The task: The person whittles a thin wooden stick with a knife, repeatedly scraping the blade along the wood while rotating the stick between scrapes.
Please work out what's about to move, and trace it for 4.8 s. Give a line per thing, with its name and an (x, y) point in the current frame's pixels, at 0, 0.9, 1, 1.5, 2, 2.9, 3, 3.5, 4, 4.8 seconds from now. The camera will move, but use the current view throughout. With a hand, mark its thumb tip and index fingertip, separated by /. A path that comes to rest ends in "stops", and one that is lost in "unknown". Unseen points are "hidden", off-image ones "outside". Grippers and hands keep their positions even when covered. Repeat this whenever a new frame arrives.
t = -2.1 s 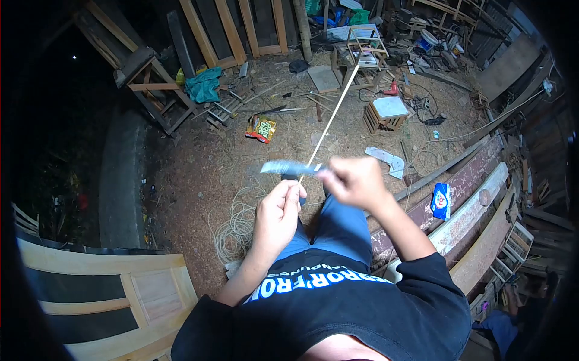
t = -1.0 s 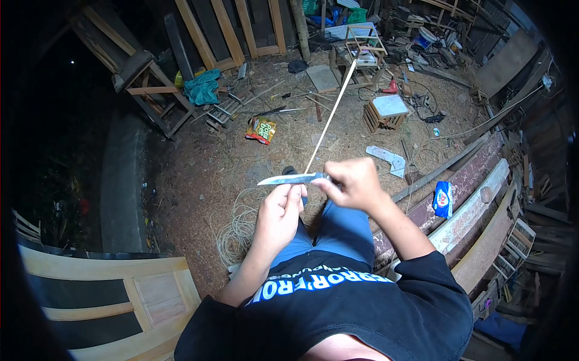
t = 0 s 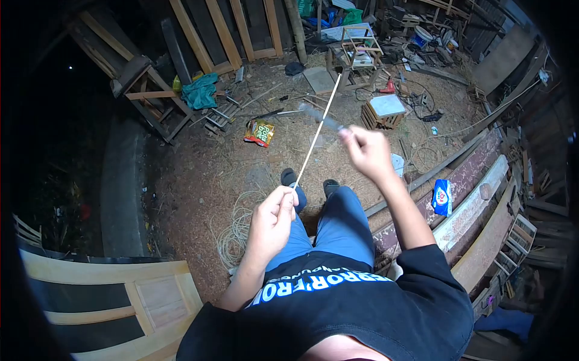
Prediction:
thin wooden stick: (318, 132) (326, 126) (325, 123) (320, 121) (319, 124) (317, 131) (319, 129) (311, 146) (311, 136) (326, 148)
knife with dark handle: (334, 125) (307, 179) (315, 160) (326, 134) (308, 174) (330, 139) (306, 177) (351, 118) (299, 193) (315, 180)
left hand: (292, 197)/(297, 205) (300, 184)/(307, 192) (300, 183)/(308, 192) (296, 187)/(304, 195) (291, 188)/(298, 196) (291, 194)/(296, 203) (292, 193)/(296, 201) (284, 201)/(289, 209) (285, 200)/(294, 207) (299, 210)/(305, 221)
right hand: (336, 137)/(349, 149) (319, 181)/(336, 184) (326, 168)/(343, 173) (334, 144)/(354, 154) (320, 176)/(341, 179) (338, 147)/(354, 154) (317, 180)/(338, 181) (356, 126)/(365, 140) (309, 197)/(331, 198) (324, 185)/(348, 188)

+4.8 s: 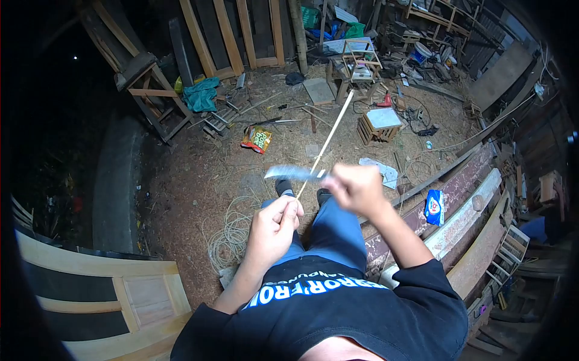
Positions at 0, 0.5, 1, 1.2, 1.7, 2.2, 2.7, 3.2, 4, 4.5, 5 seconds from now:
thin wooden stick: (325, 145) (324, 161) (343, 158) (346, 153) (350, 163) (332, 172) (323, 174) (320, 181) (312, 170) (316, 173) (316, 175)
knife with dark handle: (313, 176) (362, 146) (352, 158) (333, 164) (348, 171) (366, 153) (340, 179) (327, 193) (320, 187) (318, 193) (323, 187)
left hand: (296, 203)/(301, 214) (292, 209)/(296, 220) (316, 195)/(321, 201) (319, 192)/(323, 201) (321, 204)/(323, 215) (302, 212)/(306, 220) (297, 218)/(299, 222) (290, 219)/(293, 220) (289, 209)/(289, 211) stops
right hand: (322, 180)/(343, 185) (345, 143)/(347, 147) (339, 155)/(338, 159) (337, 176)/(347, 181) (351, 180)/(371, 189) (373, 163)/(383, 176) (345, 186)/(360, 196) (335, 196)/(352, 203) (324, 192)/(344, 198) (323, 199)/(343, 204) (329, 192)/(346, 198)

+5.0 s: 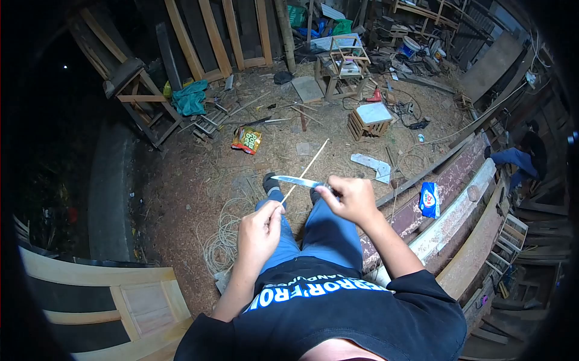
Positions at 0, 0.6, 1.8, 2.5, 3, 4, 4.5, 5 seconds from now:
knife with dark handle: (312, 184) (342, 149) (310, 184) (341, 152) (312, 148) (316, 165) (326, 135) (338, 122)
left hand: (279, 209)/(281, 210) (276, 206)/(277, 208) (287, 205)/(292, 214) (289, 215)/(293, 221) (283, 199)/(289, 203) (280, 206)/(283, 211) (286, 204)/(291, 208) (276, 213)/(281, 218)
right hand: (318, 189)/(336, 194) (347, 156)/(355, 170) (316, 190)/(339, 194) (328, 152)/(330, 157) (316, 159)/(321, 165) (324, 165)/(335, 172) (309, 151)/(312, 158) (325, 132)/(327, 139)

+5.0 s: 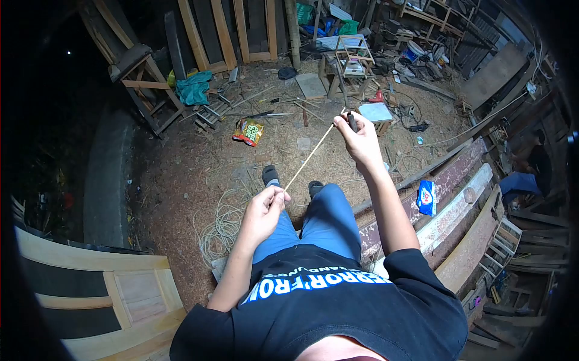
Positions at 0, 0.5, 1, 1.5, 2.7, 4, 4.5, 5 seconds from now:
thin wooden stick: (314, 151) (310, 137) (309, 128) (314, 139) (337, 140) (314, 148) (311, 132) (312, 135)
knife with dark handle: (348, 110) (303, 160) (299, 176) (319, 150) (346, 160) (335, 153) (303, 180) (312, 159)
left hand: (284, 193)/(288, 200) (283, 186)/(288, 194) (284, 180)/(291, 188) (290, 186)/(295, 192) (311, 184)/(314, 191) (287, 194)/(292, 200) (285, 182)/(286, 184) (289, 187)/(292, 188)
right hand: (335, 118)/(337, 126) (312, 170)/(324, 177) (307, 182)/(323, 186) (325, 158)/(333, 163) (346, 160)/(351, 167) (340, 160)/(344, 168) (310, 186)/(327, 191) (317, 171)/(335, 177)

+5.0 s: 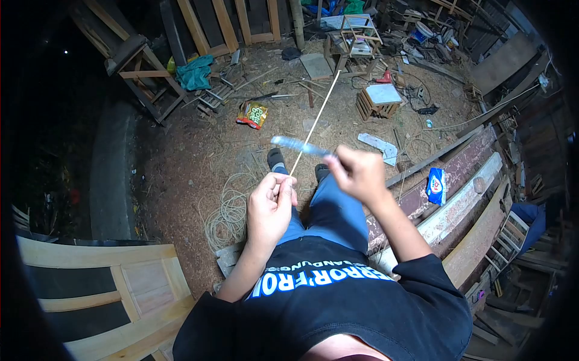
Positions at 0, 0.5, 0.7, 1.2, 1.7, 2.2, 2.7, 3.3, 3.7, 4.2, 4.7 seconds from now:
thin wooden stick: (315, 124) (316, 127) (322, 131) (311, 143) (315, 130) (320, 130) (329, 128) (328, 130) (340, 136) (327, 145) (245, 122)
knife with dark handle: (315, 151) (322, 147) (311, 169) (324, 150) (325, 134) (311, 168) (309, 180) (330, 146) (315, 180) (340, 144) (313, 148)
left hand: (290, 182)/(294, 183) (290, 183)/(293, 184) (289, 186)/(292, 188) (279, 193)/(282, 196) (285, 186)/(292, 191) (288, 187)/(295, 194) (293, 191)/(299, 200) (296, 192)/(300, 201) (297, 194)/(301, 202) (291, 198)/(294, 209) (266, 146)/(270, 144)
right hand: (321, 163)/(341, 170) (329, 156)/(347, 164) (323, 167)/(342, 172) (331, 155)/(343, 158) (333, 143)/(349, 154) (323, 168)/(340, 174) (319, 177)/(339, 182) (333, 158)/(354, 164) (325, 183)/(344, 182) (351, 138)/(362, 147) (302, 171)/(310, 174)

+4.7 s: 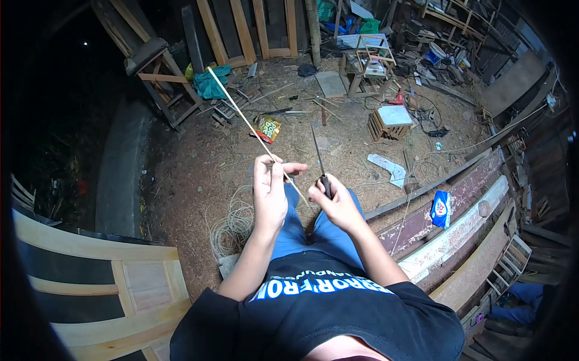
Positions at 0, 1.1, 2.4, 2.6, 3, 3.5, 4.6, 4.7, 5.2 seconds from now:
thin wooden stick: (259, 137) (309, 143) (322, 142) (329, 145) (316, 161) (335, 156) (321, 136) (325, 141) (328, 155)
knife with dark handle: (321, 167) (365, 144) (336, 148) (316, 186) (369, 128) (346, 120) (313, 175) (312, 181) (336, 167)
left hand: (277, 162)/(281, 160) (272, 184)/(274, 185) (294, 194)/(298, 203) (292, 199)/(297, 207) (285, 206)/(287, 215) (309, 199)/(314, 205) (295, 184)/(298, 187) (297, 186)/(299, 189) (296, 200)/(299, 201)
right hand: (310, 188)/(317, 191) (370, 154)/(373, 161) (347, 157)/(358, 168) (334, 177)/(346, 183) (368, 133)/(368, 143) (337, 137)/(334, 150) (320, 183)/(342, 190) (321, 189)/(342, 195) (345, 172)/(361, 181)

